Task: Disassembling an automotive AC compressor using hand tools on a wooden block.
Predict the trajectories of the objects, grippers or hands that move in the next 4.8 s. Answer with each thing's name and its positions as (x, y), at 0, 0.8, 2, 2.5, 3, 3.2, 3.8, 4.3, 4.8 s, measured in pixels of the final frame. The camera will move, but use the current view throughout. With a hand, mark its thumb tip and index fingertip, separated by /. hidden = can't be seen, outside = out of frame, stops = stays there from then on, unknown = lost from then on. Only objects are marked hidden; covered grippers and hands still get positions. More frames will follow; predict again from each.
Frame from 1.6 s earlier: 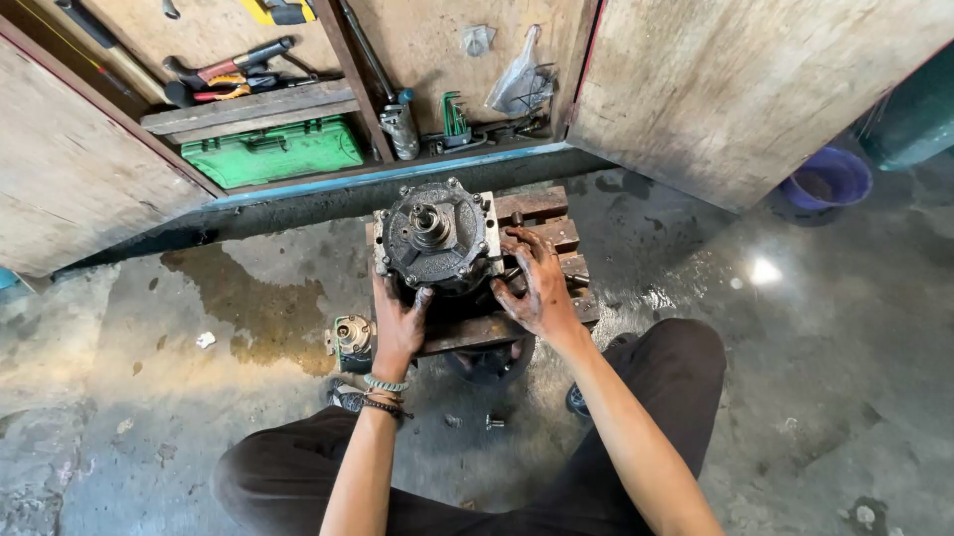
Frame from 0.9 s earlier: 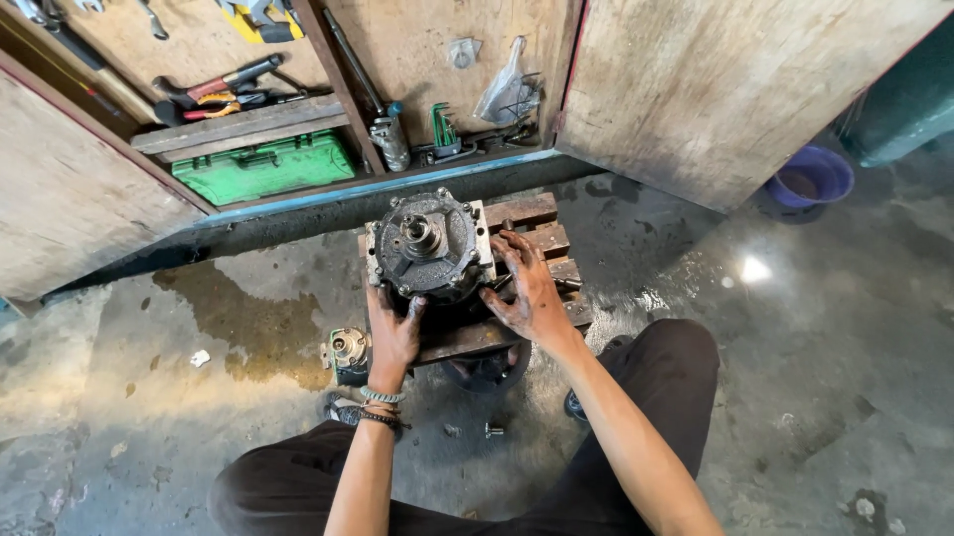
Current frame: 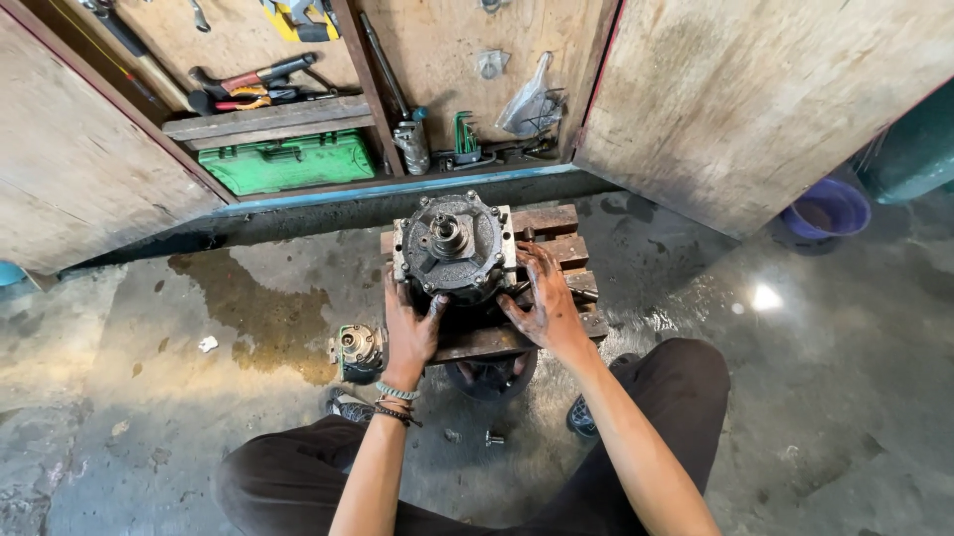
left hand: (448, 299)/(409, 265) (447, 297)/(406, 256) (495, 290)/(436, 193) (487, 287)/(429, 192) (489, 272)/(437, 187) (490, 268)/(434, 184) (488, 256)/(429, 168) (484, 245)/(416, 157) (475, 214)/(408, 147)
right hand: (501, 294)/(508, 252) (500, 293)/(511, 251) (494, 292)/(509, 249) (499, 296)/(512, 250) (501, 297)/(514, 249) (501, 297)/(513, 248) (498, 293)/(514, 248) (492, 298)/(512, 245) (497, 289)/(492, 231)

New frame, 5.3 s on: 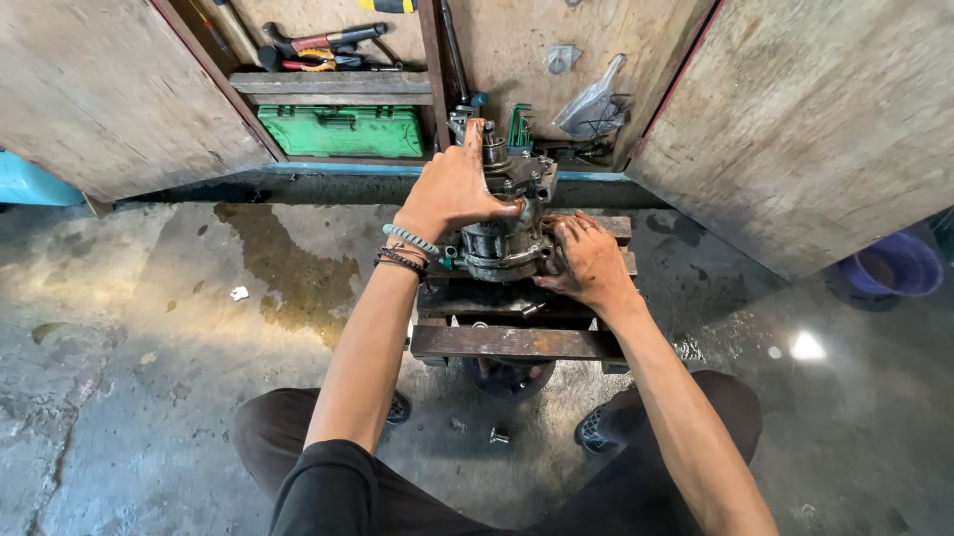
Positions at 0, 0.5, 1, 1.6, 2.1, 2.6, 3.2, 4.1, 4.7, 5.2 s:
metal AC compressor with green port caps: (502, 219) (495, 222) (480, 227) (461, 228) (460, 224) (473, 233) (498, 232) stops
left hand: (533, 207)/(473, 124) (511, 200)/(461, 125) (483, 207)/(450, 137) (427, 215)/(391, 161) (423, 215)/(384, 167) (434, 232)/(385, 191) (462, 234)/(411, 245) (449, 226)/(405, 206) (478, 283)/(455, 198) (472, 254)/(446, 232)
right hand: (534, 281)/(554, 225) (525, 281)/(551, 226) (514, 289)/(527, 237) (496, 246)/(511, 200) (441, 292)/(498, 208) (454, 297)/(510, 190) (523, 282)/(540, 169) (522, 264)/(541, 168) (523, 265)/(552, 177) (522, 196)/(532, 182)

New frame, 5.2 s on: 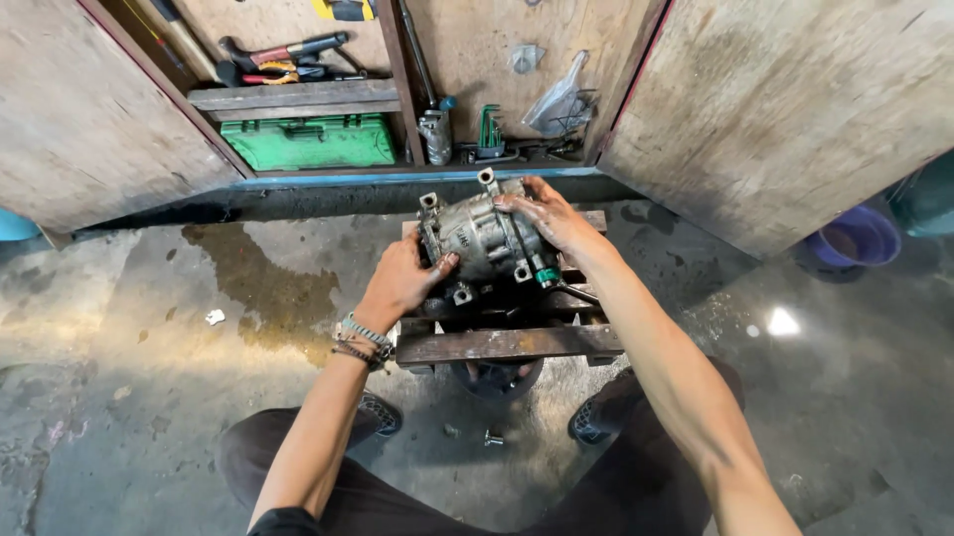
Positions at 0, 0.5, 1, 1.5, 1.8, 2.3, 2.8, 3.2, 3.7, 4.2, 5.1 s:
metal AC compressor with green port caps: (483, 238) (494, 258) (496, 255) (495, 255) (494, 254) (490, 253) (490, 253) (490, 253) (490, 253) (492, 248) (483, 249)
left hand: (454, 261)/(427, 240) (476, 267)/(440, 261) (485, 275)/(436, 268) (479, 265)/(426, 276) (475, 275)/(423, 279) (424, 267)/(417, 246) (344, 326)/(342, 320) (353, 325)/(351, 317) (389, 289)/(369, 262) (518, 272)/(494, 215) (466, 299)/(415, 199)
right hand: (500, 199)/(509, 184) (504, 216)/(512, 219) (543, 230)/(542, 214) (566, 289)/(567, 277) (564, 295)/(564, 284) (568, 301)/(572, 288) (543, 297)/(549, 275) (547, 295)/(553, 278) (546, 294)/(558, 287) (547, 291)/(555, 284) (537, 300)/(546, 225)

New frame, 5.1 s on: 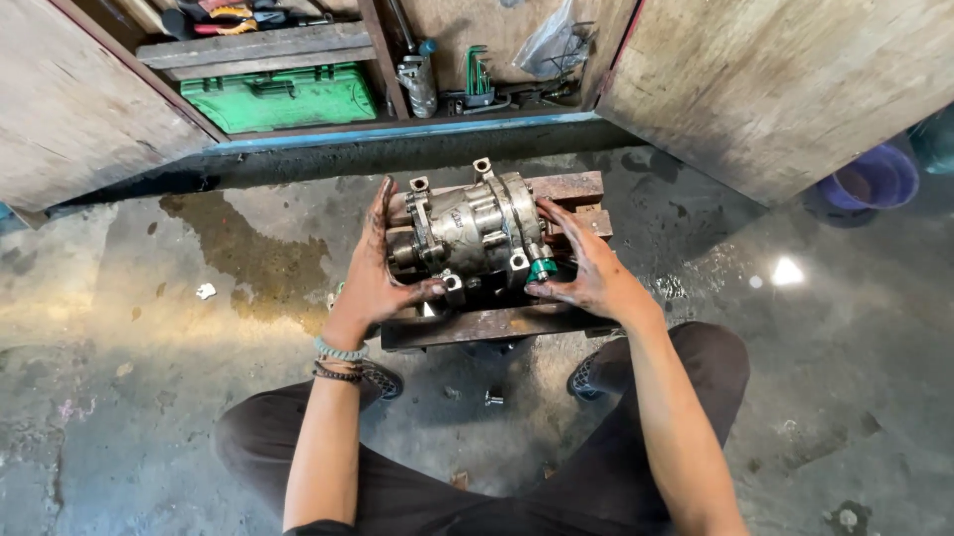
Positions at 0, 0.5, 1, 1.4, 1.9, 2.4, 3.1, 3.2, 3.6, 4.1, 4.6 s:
metal AC compressor with green port caps: (471, 232) (480, 232) (484, 227) (482, 218) (492, 231) (487, 233) stops
left hand: (453, 292)/(390, 180) (447, 291)/(419, 200) (439, 258)/(422, 204) (436, 235)/(423, 202) (424, 218)/(429, 242) (420, 220)/(427, 267) (374, 260)/(368, 234) (363, 268)/(357, 245) (345, 284)/(339, 268) (343, 290)/(338, 275) (341, 294)/(337, 280)
right hand: (533, 285)/(540, 202) (508, 264)/(532, 181) (522, 273)/(536, 187) (514, 247)/(528, 167) (559, 208)/(531, 200) (533, 199)/(523, 200) (543, 219)/(552, 163) (546, 223)/(550, 176) (554, 229)/(552, 201) (553, 223)/(557, 186) (552, 226)/(546, 192)

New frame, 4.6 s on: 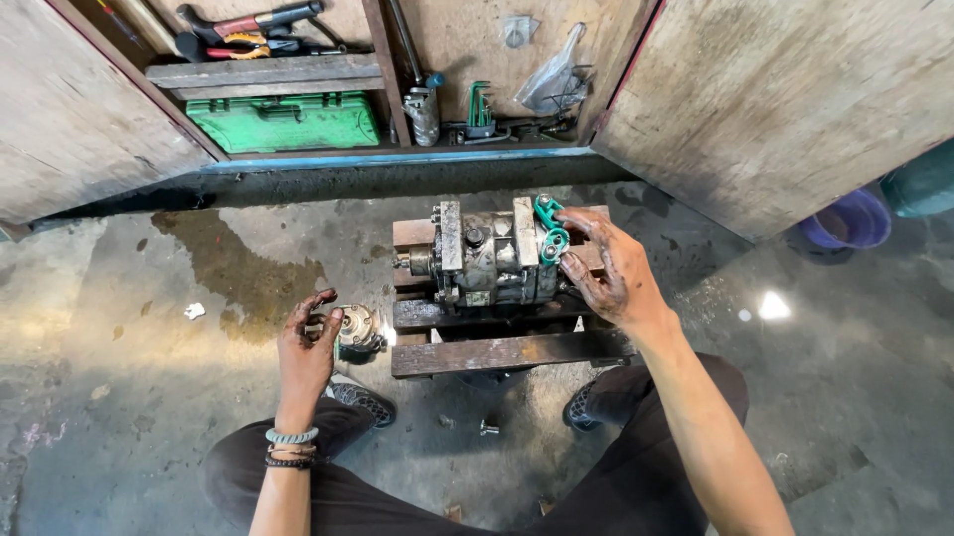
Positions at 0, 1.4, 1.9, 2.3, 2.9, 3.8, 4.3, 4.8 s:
green L-shaped hex key: (327, 322) (327, 322) (356, 283) (352, 283) (225, 292) (625, 149) (594, 125) (572, 117)
left hand: (340, 313)/(335, 298) (323, 321)/(314, 312) (367, 302)/(356, 309) (364, 317)/(348, 313) (252, 313)/(270, 321) (550, 286)/(541, 238) (529, 267)/(493, 169) (524, 267)/(502, 188)
right hand: (562, 251)/(556, 217) (571, 289)/(600, 245) (611, 289)/(631, 259) (629, 308)/(656, 279) (579, 267)/(598, 244) (616, 146)/(607, 144) (551, 166)/(552, 150) (546, 164)/(549, 157)

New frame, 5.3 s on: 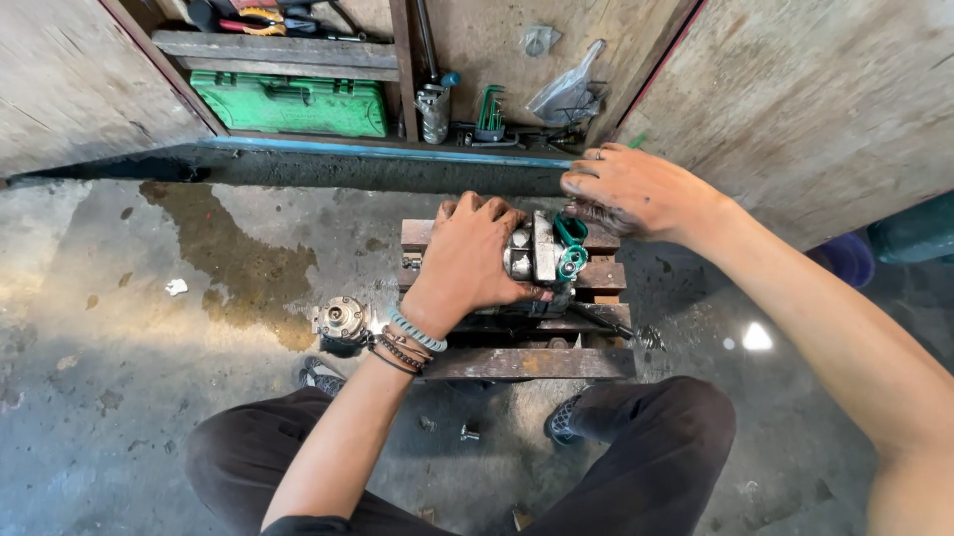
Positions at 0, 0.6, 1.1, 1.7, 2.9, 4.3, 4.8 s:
green L-shaped hex key: (608, 174) (619, 173) (631, 172) (605, 152) (655, 197) (640, 163) (622, 167)
right hand: (596, 196)/(570, 182) (577, 213)/(588, 208) (608, 215)/(596, 202) (564, 201)/(585, 203) (579, 202)/(594, 188) (583, 206)/(585, 190) (582, 205)/(584, 199)

